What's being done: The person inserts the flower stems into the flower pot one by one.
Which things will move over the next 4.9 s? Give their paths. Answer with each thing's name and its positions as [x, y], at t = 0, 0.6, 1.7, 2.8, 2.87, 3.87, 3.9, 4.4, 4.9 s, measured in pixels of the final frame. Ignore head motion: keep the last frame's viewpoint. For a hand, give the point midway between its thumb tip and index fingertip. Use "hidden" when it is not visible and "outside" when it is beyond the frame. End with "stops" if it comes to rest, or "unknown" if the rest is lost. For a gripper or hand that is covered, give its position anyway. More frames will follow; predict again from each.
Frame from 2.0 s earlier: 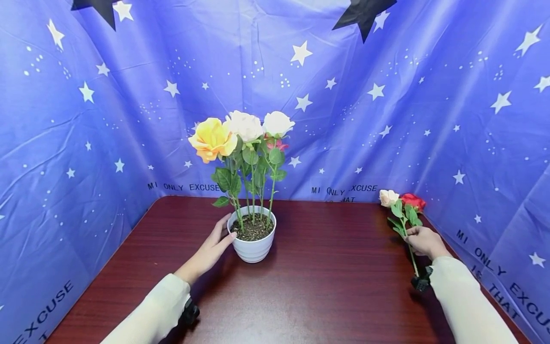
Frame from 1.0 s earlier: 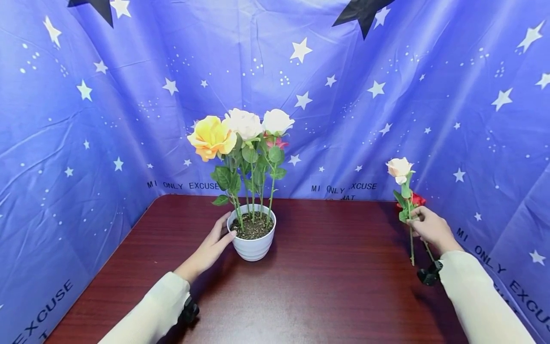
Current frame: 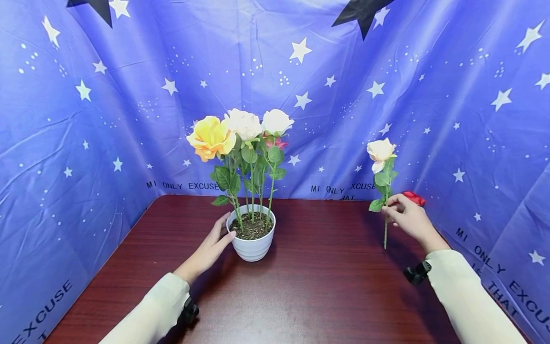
cream rose with leafy stem: [387, 185] [366, 177] [318, 165] [264, 167] [263, 168] [247, 173] [247, 173] [249, 183] [248, 185]
right hand: [390, 208] [370, 201] [318, 192] [264, 193] [263, 194] [252, 202] [252, 202] [255, 208] [256, 211]

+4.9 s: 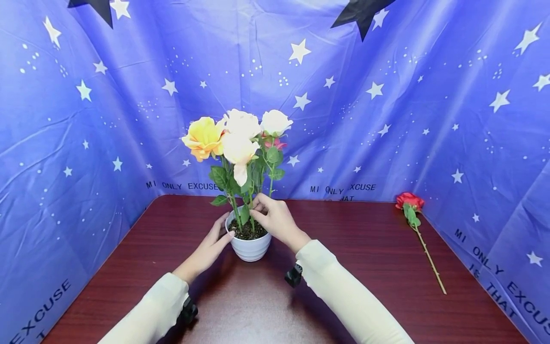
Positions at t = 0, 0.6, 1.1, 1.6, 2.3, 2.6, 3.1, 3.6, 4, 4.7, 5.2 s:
right hand: [255, 211] [257, 212] [258, 214] [257, 216] [254, 218] [253, 219] [254, 217] [259, 212] [270, 210] [315, 208] [365, 209]

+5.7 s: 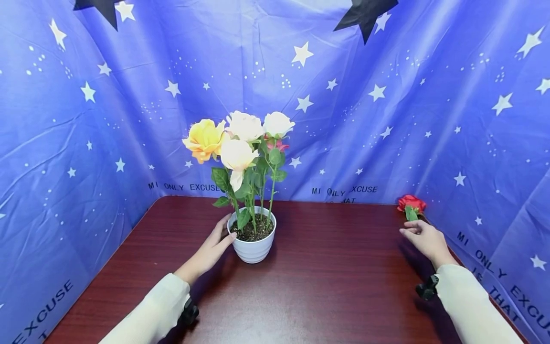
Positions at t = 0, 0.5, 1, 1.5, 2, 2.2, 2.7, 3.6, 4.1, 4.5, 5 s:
red rose with long stem: [416, 220] [416, 220] [422, 240] [420, 242] [416, 237] [412, 233] [399, 217] [378, 193] [358, 181] [340, 176] [315, 165]
right hand: [409, 229] [430, 243] [430, 246] [425, 248] [420, 244] [417, 240] [406, 226] [377, 209] [357, 200] [339, 196] [313, 187]

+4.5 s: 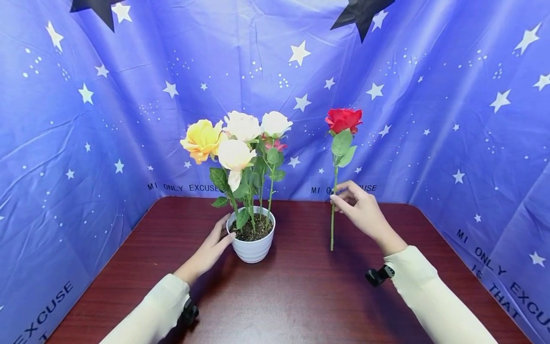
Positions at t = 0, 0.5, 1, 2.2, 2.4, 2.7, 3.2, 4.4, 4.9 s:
red rose with long stem: [336, 175] [312, 164] [292, 156] [267, 173] [267, 175] [265, 175] [266, 179] [261, 179] [261, 182]
right hand: [337, 195] [311, 186] [289, 181] [267, 197] [267, 199] [265, 200] [265, 204] stops

